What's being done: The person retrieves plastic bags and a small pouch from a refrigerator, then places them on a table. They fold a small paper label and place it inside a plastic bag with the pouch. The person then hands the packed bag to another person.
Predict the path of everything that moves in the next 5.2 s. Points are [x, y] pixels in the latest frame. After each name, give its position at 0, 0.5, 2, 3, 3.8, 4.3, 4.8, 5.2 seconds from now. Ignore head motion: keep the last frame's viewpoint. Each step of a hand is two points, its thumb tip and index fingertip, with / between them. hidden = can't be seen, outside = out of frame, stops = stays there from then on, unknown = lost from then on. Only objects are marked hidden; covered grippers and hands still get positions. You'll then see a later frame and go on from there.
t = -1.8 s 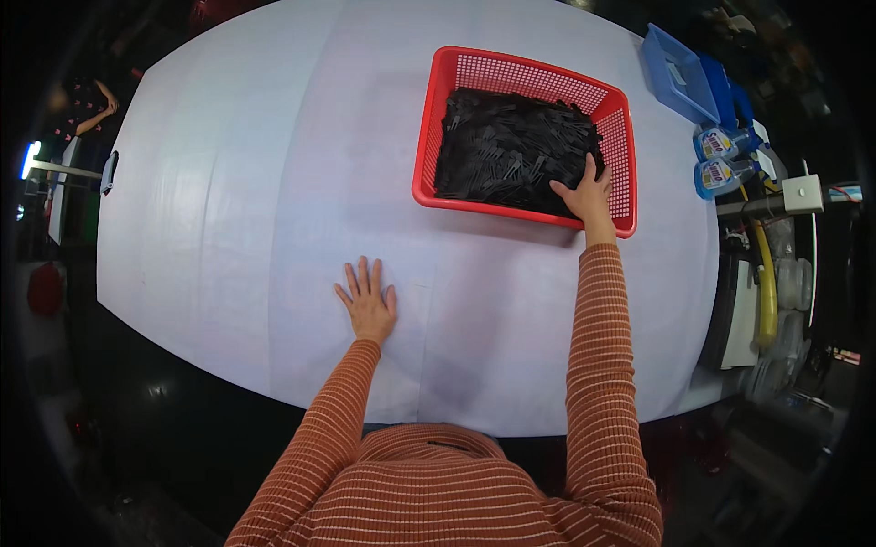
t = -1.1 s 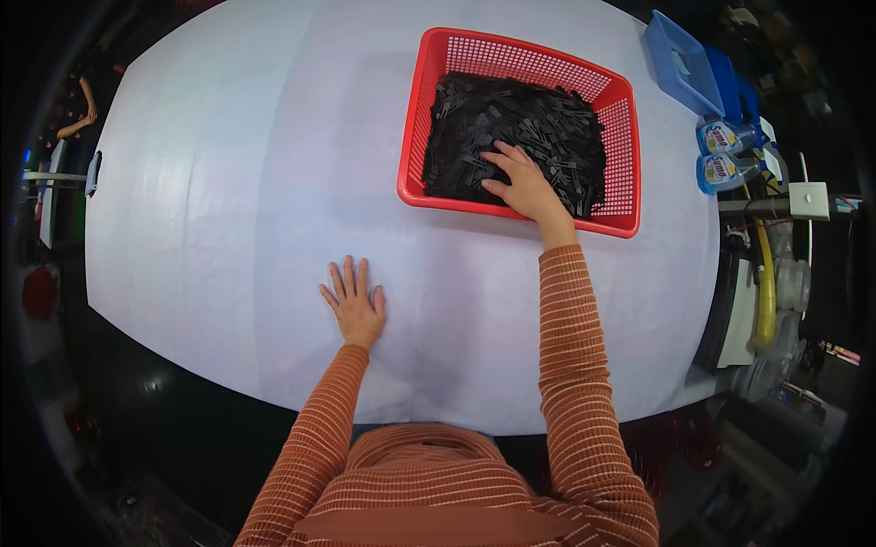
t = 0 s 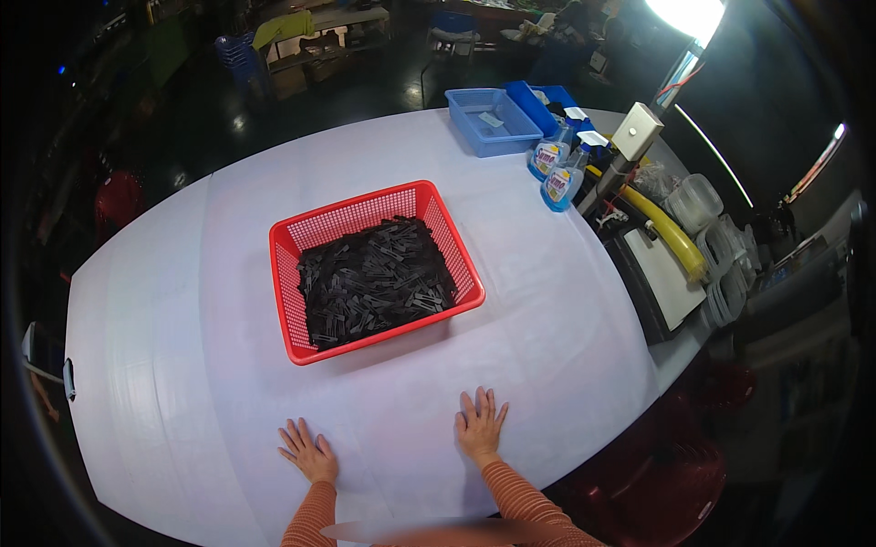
stack of red plastic chairs: [654, 485] [654, 485] [654, 485] [654, 485] [671, 480] [801, 433] stops
single red plastic chair: hidden hidden [473, 535] [426, 541] [426, 541] hidden hidden hidden
left hand: [319, 440]/[299, 422] [314, 437]/[295, 419] outside outside [600, 519]/[594, 509] [738, 424]/[736, 403] unknown
right hand: [459, 416]/[465, 395] [455, 415]/[462, 394] outside outside [694, 481]/[694, 476] [717, 492]/[707, 485] [741, 493]/[738, 489] [755, 483]/[754, 479]

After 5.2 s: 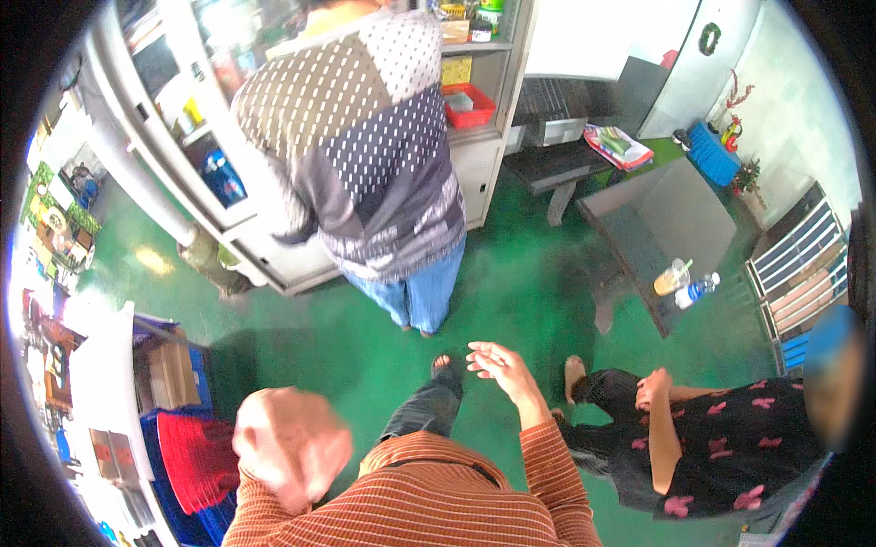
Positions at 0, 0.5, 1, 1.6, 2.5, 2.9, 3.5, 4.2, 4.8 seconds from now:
left hand: [284, 487]/[299, 486] [381, 302]/[415, 276] [379, 263]/[405, 233] [302, 169]/[325, 167] [345, 189]/[353, 185] [341, 193]/[349, 192] [340, 184]/[348, 183] [328, 188]/[336, 186] [339, 228]/[345, 223]
right hand: [478, 355]/[470, 346] [483, 355]/[483, 354] [496, 346]/[496, 347] [386, 319]/[386, 319] [402, 327]/[403, 328] [413, 332]/[414, 333] [423, 327]/[423, 330] [417, 318]/[416, 321] [399, 245]/[403, 242]

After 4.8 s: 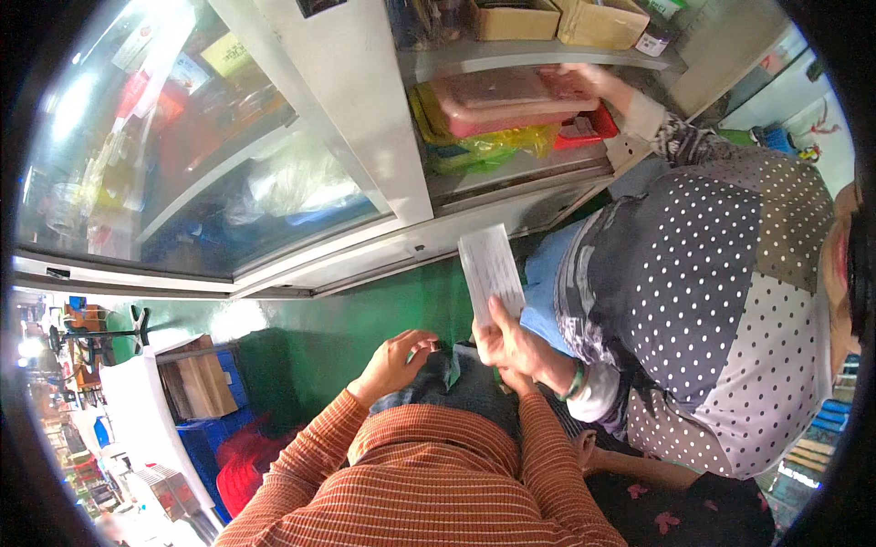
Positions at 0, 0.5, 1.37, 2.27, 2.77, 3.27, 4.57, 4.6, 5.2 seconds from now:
white paper labels: [491, 273] [484, 317] [453, 346] [556, 378] [597, 388] [601, 236] [636, 360] stops
pink basket of clear bags: [515, 98] [515, 98] [515, 98] [515, 98] [515, 98] [600, 171] [621, 311] stops
left hand: [430, 346]/[437, 332] [477, 336]/[480, 307] [448, 360]/[449, 342] [551, 487]/[568, 475] [614, 403]/[615, 391] [642, 235]/[637, 229] [647, 353]/[641, 346] stops
right hand: [504, 338]/[510, 336] [496, 339]/[493, 345] [486, 391]/[486, 384] [607, 296]/[604, 295] [632, 132]/[621, 140] [702, 196]/[689, 187] [597, 128]/[585, 120] [595, 128]/[583, 119] [628, 108]/[623, 102]

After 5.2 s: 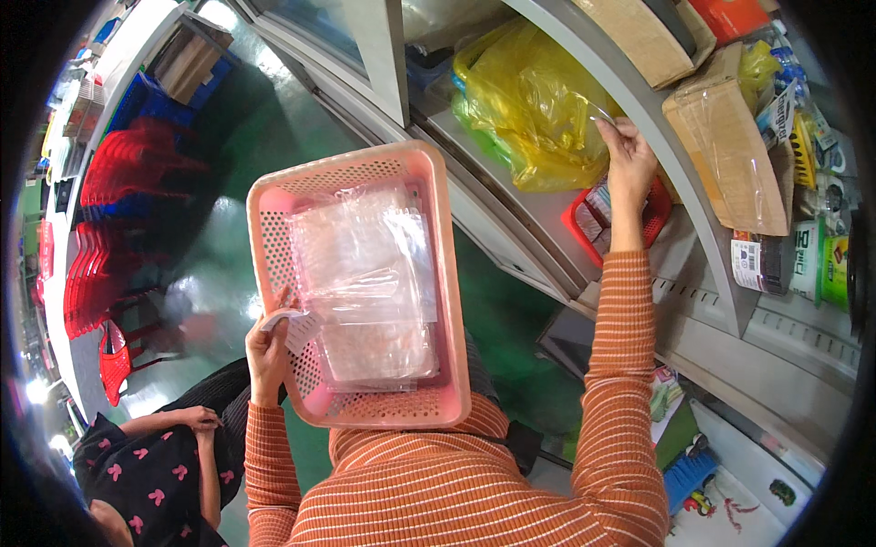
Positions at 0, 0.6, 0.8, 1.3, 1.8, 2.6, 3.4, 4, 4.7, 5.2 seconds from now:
white paper labels: [292, 324] [295, 312] [297, 311] [299, 314] [291, 322] [301, 317] [315, 315] [318, 300] [328, 270] [308, 295]
pink basket of clear bags: [360, 284] [369, 281] [376, 281] [368, 277] [355, 282] [377, 291] [394, 283] [408, 274] [417, 253] [390, 262]
yellow plastic bag: [537, 107] [537, 107] [537, 107] [537, 107] [530, 104] [512, 97] stops
clear plastic bag: [591, 120] [397, 288] [368, 319] [582, 216] [623, 203] [585, 199] [549, 222] [525, 157] [369, 372] [622, 288]
left hand: [286, 320]/[294, 311] [290, 311]/[295, 295] [291, 308]/[295, 292] [290, 310]/[293, 291] [282, 318]/[282, 296] [295, 312]/[302, 299] [307, 313]/[313, 303] [314, 305]/[318, 294] [324, 279]/[331, 266] [301, 290]/[307, 277]
right hand: [604, 118]/[612, 117] [367, 422]/[377, 409] [353, 417]/[358, 408] [621, 145]/[621, 138] [562, 95]/[572, 85] [592, 119]/[595, 106] [589, 144]/[596, 156] [507, 111]/[531, 114] [416, 385]/[356, 337] [684, 303]/[658, 272]

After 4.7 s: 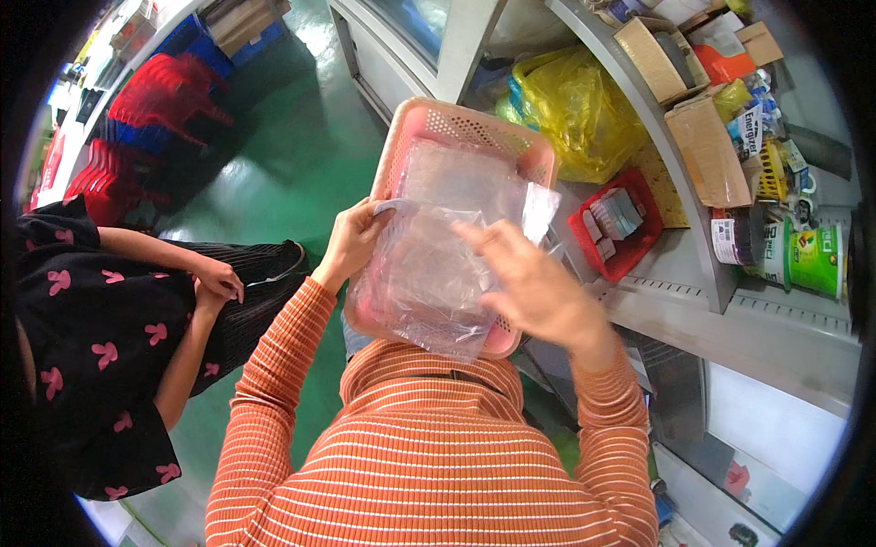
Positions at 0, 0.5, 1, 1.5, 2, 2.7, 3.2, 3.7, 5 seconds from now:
white paper labels: [393, 209] [359, 233] [334, 241] [337, 247] [340, 248] [344, 252] [342, 249] [339, 248] [363, 148]
pink basket of clear bags: [452, 228] [427, 229] [401, 238] [399, 244] [403, 247] [410, 251] [408, 254] [402, 250] [539, 112]
clear plastic bag: [458, 267] [632, 256] [631, 204] [600, 135] [589, 127] hidden hidden hidden hidden
left hand: [388, 216]/[395, 207] [355, 225]/[361, 217] [330, 233]/[336, 221] [332, 238]/[340, 230] [336, 240]/[342, 230] [340, 245]/[348, 244] [339, 245]/[345, 244] [335, 243]/[344, 239] [345, 142]/[356, 131]
right hand: [491, 289]/[464, 227] [678, 265]/[657, 249] [648, 197]/[672, 195] [603, 122]/[613, 115] [574, 106]/[583, 94] [591, 84]/[594, 74] [590, 104]/[592, 92] [594, 110]/[599, 99] [635, 168]/[648, 158]

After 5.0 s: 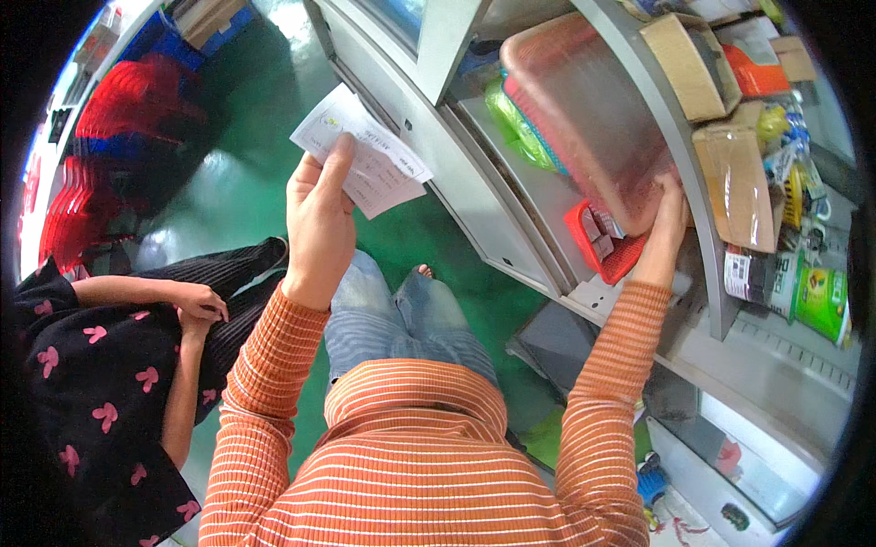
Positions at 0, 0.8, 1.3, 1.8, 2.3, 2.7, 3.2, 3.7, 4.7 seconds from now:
white paper labels: [361, 150] [359, 210] [355, 221] [378, 226] [496, 170] [482, 168] [344, 173] [363, 179] [266, 220]
pink basket of clear bags: [589, 120] [587, 95] [579, 99] stops
clear plastic bag: hidden hidden hidden [615, 89] [556, 168] [505, 200] [464, 204] [408, 204] [341, 247]
left hand: [338, 145]/[351, 128] [344, 204]/[354, 197] [343, 215]/[351, 209] [371, 223]/[365, 201] [477, 183]/[495, 191] [488, 187]/[492, 190] [354, 161]/[362, 161] [380, 194]/[366, 191] [254, 215]/[260, 217]
right hand: [663, 169]/[674, 157] [632, 108]/[627, 86] [609, 88]/[620, 73] [635, 93]/[644, 90] [571, 219]/[561, 208] [552, 238]/[582, 206] [582, 227]/[584, 216] [469, 235]/[492, 161] [404, 198]/[402, 206]

